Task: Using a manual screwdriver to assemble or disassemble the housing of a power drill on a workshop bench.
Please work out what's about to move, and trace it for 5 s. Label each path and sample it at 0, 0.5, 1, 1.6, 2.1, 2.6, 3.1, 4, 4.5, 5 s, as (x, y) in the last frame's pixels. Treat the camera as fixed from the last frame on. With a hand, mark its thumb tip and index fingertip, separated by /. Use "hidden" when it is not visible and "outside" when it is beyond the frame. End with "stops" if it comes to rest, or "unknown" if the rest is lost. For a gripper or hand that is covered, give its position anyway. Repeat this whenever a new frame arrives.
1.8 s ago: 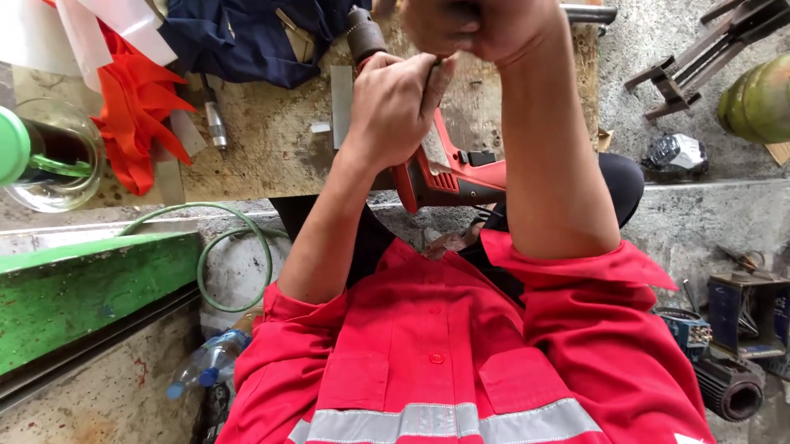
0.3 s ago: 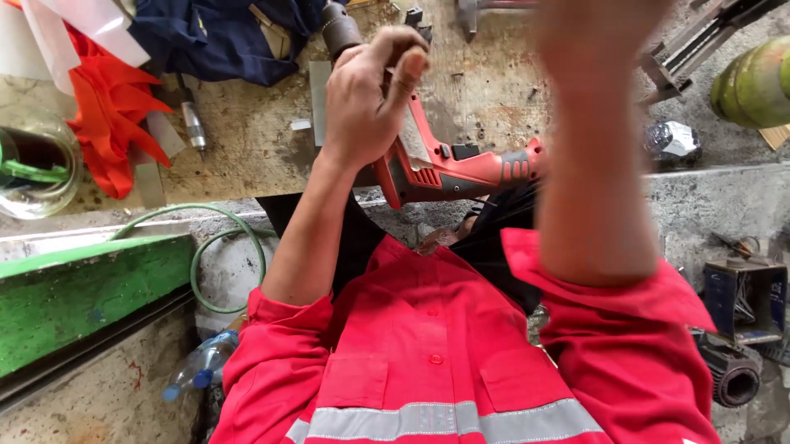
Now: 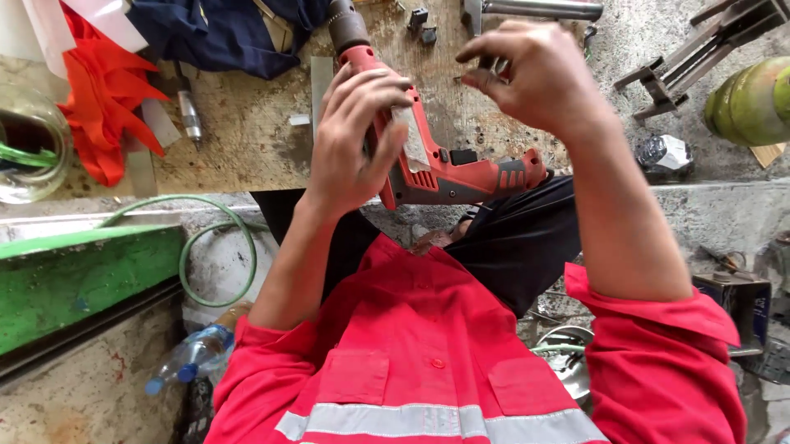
red-handled screwdriver: (494, 64) (477, 140) (505, 152) (504, 145) (512, 170) (455, 166) (453, 165) (435, 155) (428, 165) (424, 156)
left hand: (408, 123)/(409, 102) (398, 173)/(408, 125) (406, 169)/(406, 122) (395, 166)/(406, 123) (395, 196)/(398, 191) (397, 190)/(393, 185) (393, 182)/(389, 187) (410, 199)/(409, 154) (387, 172)/(426, 141) (398, 176)/(426, 141)
right hand: (460, 80)/(459, 55) (437, 157)/(445, 145) (403, 187)/(407, 193) (391, 204)/(396, 186) (586, 161)/(622, 145) (515, 163)/(549, 154) (517, 155)/(551, 151) (456, 168)/(463, 97) (452, 178)/(458, 102) (459, 168)/(455, 85)

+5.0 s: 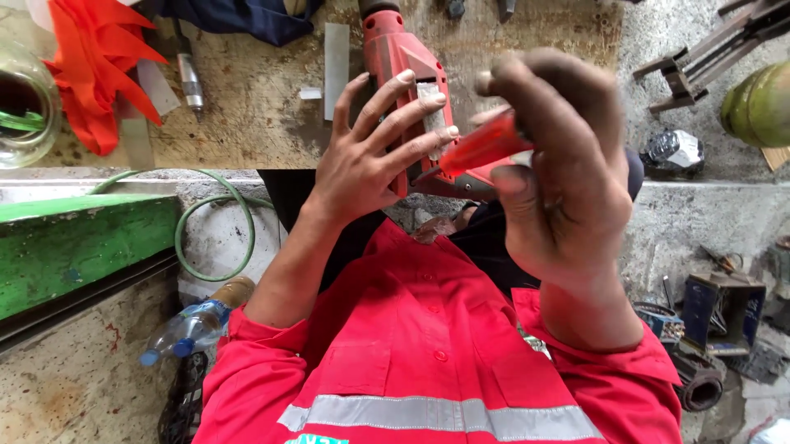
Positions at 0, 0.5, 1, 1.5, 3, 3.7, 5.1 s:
red-handled screwdriver: (469, 152) (466, 164) (464, 172) (460, 174) (463, 173) (452, 168) (464, 170)
left hand: (416, 162)/(451, 128) (419, 148)/(455, 126) (428, 160)/(457, 127) (431, 159)/(452, 126) (411, 158)/(439, 131) (408, 156)/(432, 124) (455, 173)/(447, 122)
right hand: (511, 168)/(513, 72) (494, 195)/(492, 91) (489, 193)/(481, 108) (467, 205)/(473, 118) (471, 182)/(471, 110) (462, 185)/(470, 135) (466, 184)/(481, 153)

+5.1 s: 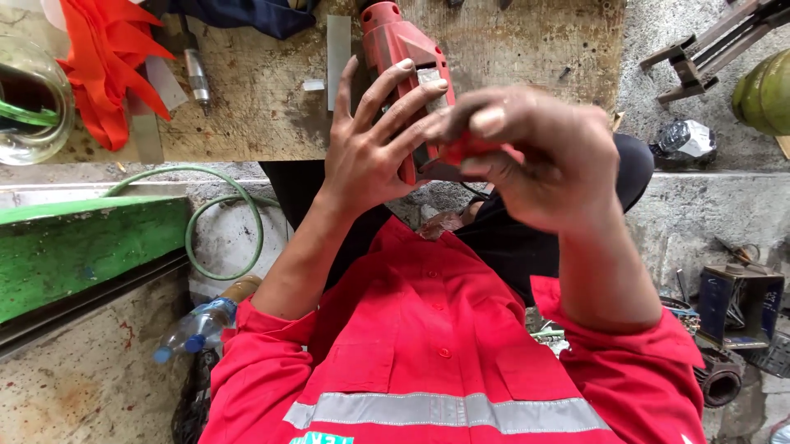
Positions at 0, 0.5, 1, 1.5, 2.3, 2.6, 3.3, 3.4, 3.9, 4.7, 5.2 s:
red-handled screwdriver: (462, 150) (482, 143) (490, 154) (551, 146) (553, 162) (546, 159) (560, 157) stops
left hand: (456, 162)/(446, 111) (428, 129)/(439, 102) (433, 135)/(444, 107) (450, 166)/(454, 106) (486, 177)/(486, 159) (487, 176)/(485, 156) (487, 172)/(487, 149) (484, 168)/(485, 146) stops
right hand: (464, 164)/(477, 132) (485, 200)/(466, 198) (504, 228)/(462, 199) (679, 187)/(648, 176) (730, 151)/(641, 144) (719, 139)/(627, 135) (581, 172)/(623, 91) (552, 168)/(602, 113) (558, 172)/(616, 105) (570, 165)/(598, 129) (566, 166)/(590, 121)

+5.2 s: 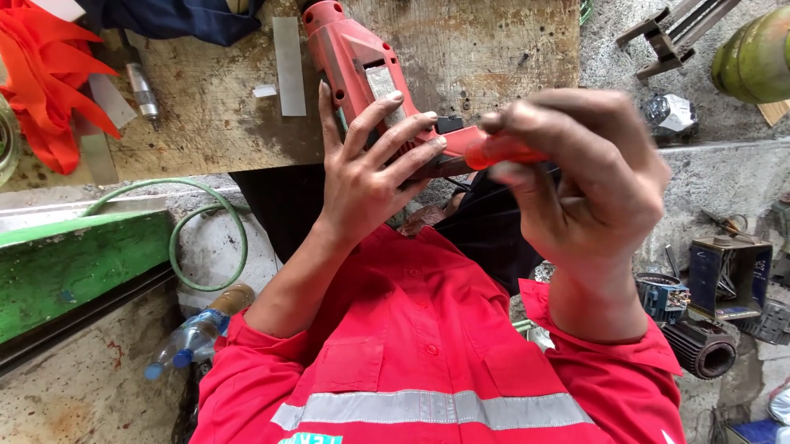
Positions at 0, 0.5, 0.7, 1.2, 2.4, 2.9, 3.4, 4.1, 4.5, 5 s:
red-handled screwdriver: (494, 150) (498, 155) (497, 154) (494, 150) (519, 151) (497, 147) (568, 172) (535, 155) (532, 183) (555, 190)
left hand: (441, 161)/(442, 140) (440, 162)/(445, 140) (443, 163)/(444, 137) (444, 163)/(445, 138) (445, 161)/(448, 134) (445, 163)/(445, 135) (448, 160)/(440, 127) (444, 157)/(439, 130) (428, 138)/(432, 131) (433, 165)/(447, 125)
right hand: (497, 161)/(518, 114) (512, 191)/(520, 103) (485, 179)/(532, 114) (507, 157)/(519, 110) (482, 163)/(525, 125) (507, 184)/(508, 91) (543, 219)/(515, 202) (552, 195)/(499, 194) (537, 254)/(502, 239) (540, 258)/(520, 251)

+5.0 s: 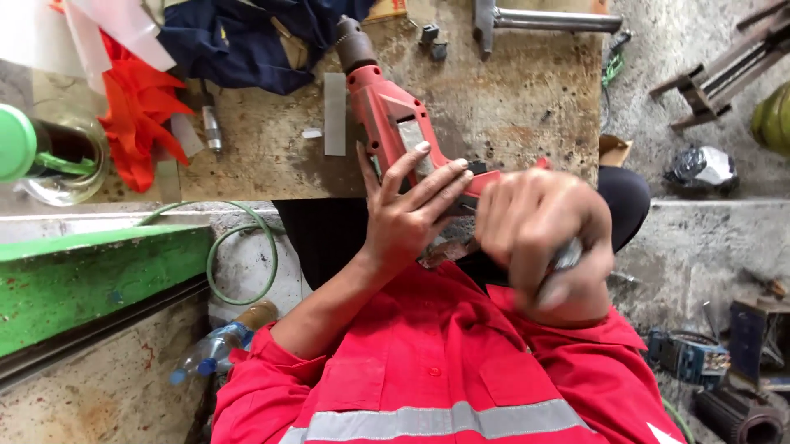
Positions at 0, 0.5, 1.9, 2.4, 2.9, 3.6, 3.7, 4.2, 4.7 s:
red-handled screwdriver: (558, 250) (472, 204) (726, 171) (578, 122) (577, 185) (568, 173) (568, 175) (575, 162) (687, 192)
left hand: (456, 209)/(470, 177) (470, 201)/(472, 172) (458, 198)/(466, 177) (473, 214)/(469, 182) (481, 214)/(472, 189) (513, 216)/(506, 173) (513, 222)/(503, 176) (515, 211)/(524, 170) (517, 197)/(543, 173)
right hand: (540, 311)/(525, 302) (617, 291)/(524, 280) (669, 119)/(686, 118) (543, 119)/(559, 110) (571, 172)/(553, 168) (547, 190)/(541, 179) (546, 191)/(543, 182) (542, 185)/(534, 172) outside/(737, 168)

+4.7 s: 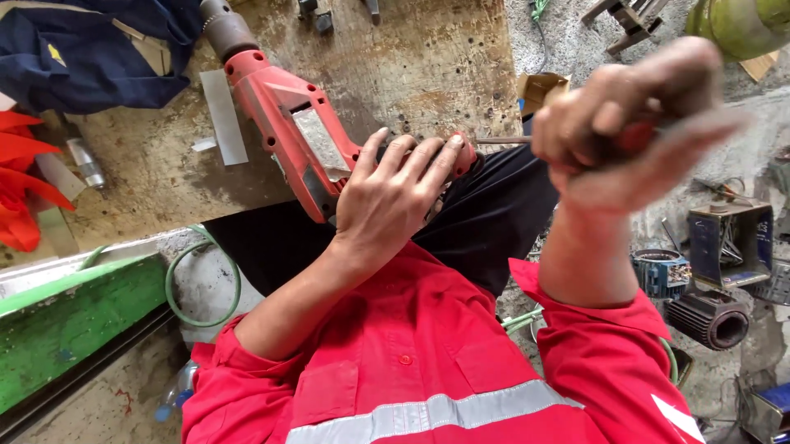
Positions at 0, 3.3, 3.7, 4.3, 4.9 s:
red-handled screwdriver: (580, 139) (510, 151) (505, 147) (510, 130) (534, 146)
left hand: (437, 167)/(457, 137) (210, 51)/(200, 36) (216, 55)/(207, 59) (209, 63)/(208, 61) (230, 70)/(212, 67)
right hand: (736, 129)/(629, 101) (529, 147)/(596, 100) (527, 149)/(598, 87) (538, 135)/(574, 83) (566, 162)/(596, 110)

